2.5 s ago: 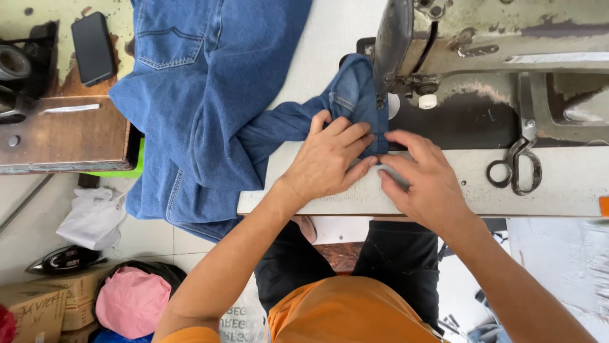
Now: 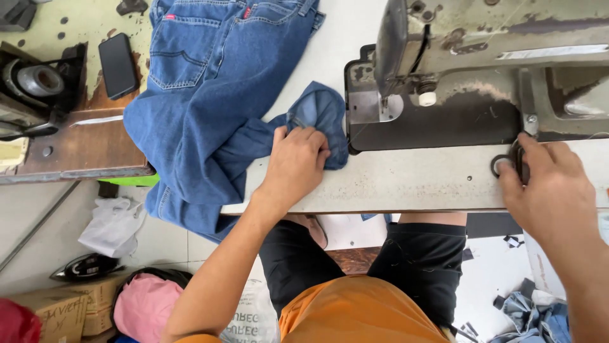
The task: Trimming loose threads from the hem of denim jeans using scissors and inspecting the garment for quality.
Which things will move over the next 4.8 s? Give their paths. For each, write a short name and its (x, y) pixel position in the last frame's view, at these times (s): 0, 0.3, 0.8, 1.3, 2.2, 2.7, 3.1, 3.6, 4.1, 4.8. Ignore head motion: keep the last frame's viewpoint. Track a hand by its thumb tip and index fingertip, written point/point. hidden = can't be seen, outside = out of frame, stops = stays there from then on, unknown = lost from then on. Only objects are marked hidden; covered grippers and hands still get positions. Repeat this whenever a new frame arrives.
blue denim jeans: (214, 107) (194, 117) (188, 132) (197, 148) (199, 148) (200, 140) stops
large metal scissors: (527, 135) (513, 162) (385, 209) (374, 235) (376, 259) (379, 236) (380, 238) (373, 232) (371, 239) (377, 241)
left hand: (323, 151)/(321, 153) (305, 165)/(306, 171) (294, 197)/(307, 200) (322, 209)/(323, 210) (309, 215)/(318, 225) (321, 193)/(320, 181) (318, 183)/(319, 189) (319, 187)/(317, 191) (317, 189)/(316, 193) (315, 193)/(317, 196)
right hand: (508, 163)/(528, 135) (510, 181)/(506, 163) (401, 238)/(387, 202) (400, 250)/(369, 230) (413, 275)/(382, 257) (418, 249)/(380, 237) (419, 252)/(380, 237) (409, 245)/(378, 229) (408, 254)/(375, 238) (415, 258)/(383, 241)

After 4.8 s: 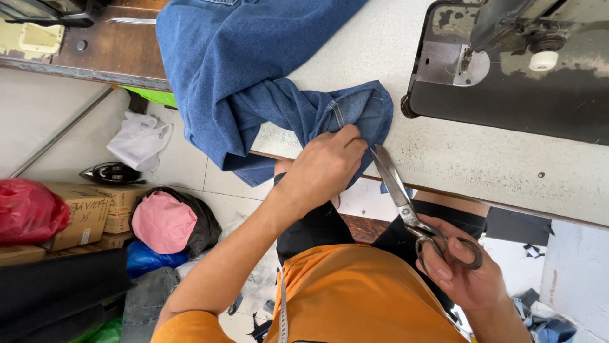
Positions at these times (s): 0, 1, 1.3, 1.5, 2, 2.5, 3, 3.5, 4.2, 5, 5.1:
large metal scissors: (409, 215) (408, 220) (403, 217) (408, 219) (407, 209) (414, 211) (412, 211) (406, 213) (416, 186) (420, 175) (421, 174)
left hand: (356, 149)/(358, 152) (359, 148)/(356, 152) (352, 149)/(357, 152) (362, 144)/(363, 144) (358, 144)/(366, 146) (367, 139)/(368, 139) (366, 139)/(362, 138) (359, 144)/(358, 148) (355, 106)/(364, 107) (385, 91)/(377, 100) (382, 94)/(378, 103)
right hand: (451, 243)/(416, 218) (453, 246)/(413, 221) (441, 245)/(411, 219) (438, 250)/(413, 218) (439, 241)/(416, 210) (453, 239)/(419, 211) (448, 238)/(415, 211) (445, 239)/(411, 215) (436, 210)/(421, 182) (447, 194)/(425, 172) (448, 193)/(425, 171)

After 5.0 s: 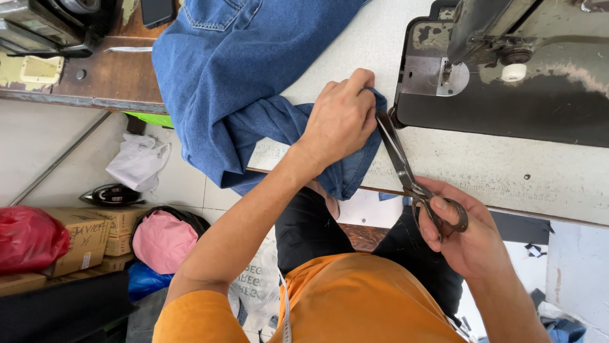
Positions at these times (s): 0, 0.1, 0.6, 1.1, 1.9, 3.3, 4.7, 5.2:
blue denim jeans: (240, 74) (241, 72) (242, 72) (241, 74) (238, 81) (237, 92) (232, 89) (236, 84)
large metal scissors: (409, 183) (410, 182) (406, 179) (419, 189) (410, 206) (416, 260) (435, 233) (439, 223)
left hand: (370, 105)/(364, 113) (368, 108)/(364, 116) (372, 111)/(366, 113) (379, 120)/(371, 133) (360, 172)/(362, 178) (410, 135)/(392, 124) (361, 182)/(366, 179) (377, 163)/(374, 166)
right hand: (435, 199)/(414, 179) (436, 199)/(414, 179) (414, 207)/(408, 179) (443, 217)/(426, 188) (441, 229)/(416, 203) (442, 287)/(419, 258) (487, 266)/(446, 236) (481, 256)/(452, 220)

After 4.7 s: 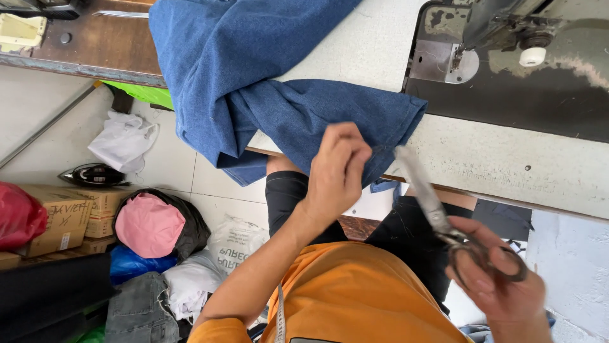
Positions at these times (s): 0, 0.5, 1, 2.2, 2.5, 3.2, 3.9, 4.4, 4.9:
blue denim jeans: (240, 61) (243, 57) (252, 62) (229, 32) (151, 134) (209, 102) (270, 66) (304, 37) (287, 49)
large metal scissors: (440, 221) (445, 210) (555, 161) (590, 123) stops
left hand: (367, 167)/(372, 164) (383, 150)/(380, 152) (428, 125)/(400, 127) outside (78, 168)/(82, 164) outside (203, 176)/(208, 186) outside (398, 171)/(396, 128)
right hand: (489, 255)/(449, 225) (485, 244)/(455, 209) (545, 185)/(549, 162) (306, 198)/(301, 188) (286, 69)/(331, 26) (344, 57)/(373, 77) (303, 202)/(327, 213) (410, 93)/(421, 59) (428, 133)/(432, 128)

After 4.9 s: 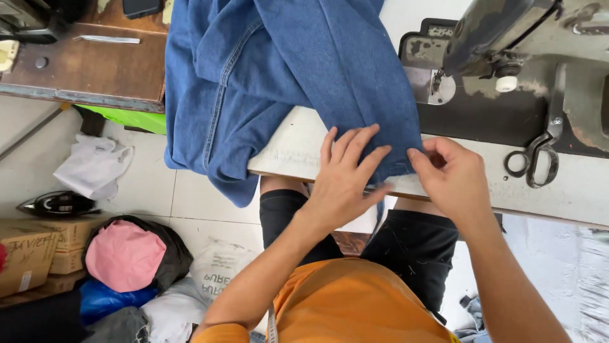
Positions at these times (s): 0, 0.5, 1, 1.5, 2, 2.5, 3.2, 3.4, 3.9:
blue denim jeans: (281, 76) (295, 71) (291, 79) (287, 62) (287, 71) (283, 78) (288, 77) stops
left hand: (390, 186)/(386, 147) (401, 142)/(407, 127) (372, 183)/(384, 166) (431, 305)/(426, 295) (410, 187)/(406, 194) (397, 167)/(391, 165) (423, 232)/(401, 229) (431, 224)/(412, 222) (431, 224)/(412, 223)
right hand: (414, 150)/(416, 146) (429, 194)/(413, 175) (408, 179)/(391, 163) (413, 147)/(402, 139) (420, 156)/(408, 149) (416, 165)/(403, 159) (424, 174)/(409, 168) (426, 176)/(410, 170) (428, 167)/(411, 161)

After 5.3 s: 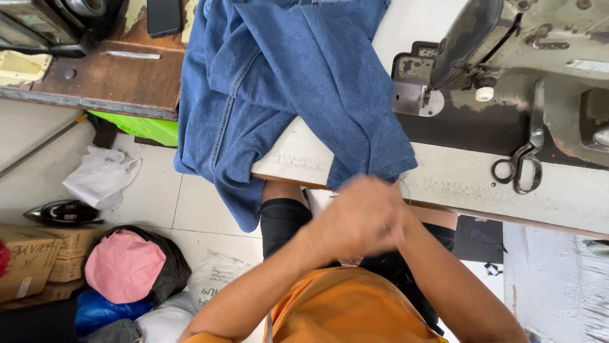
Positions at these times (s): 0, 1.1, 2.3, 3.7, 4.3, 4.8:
blue denim jeans: (285, 91) (291, 92) (283, 99) (290, 103) (288, 106) (291, 83)
left hand: (399, 202)/(394, 205) (363, 232)/(358, 236) (372, 196)/(372, 194) (372, 209)/(371, 204) (365, 210)/(366, 208) (341, 210)/(337, 220)
right hand: (421, 175)/(403, 173) (430, 175)/(412, 174) (429, 175)/(403, 178) (388, 208)/(393, 212) (388, 205)/(389, 215) (401, 186)/(396, 185)

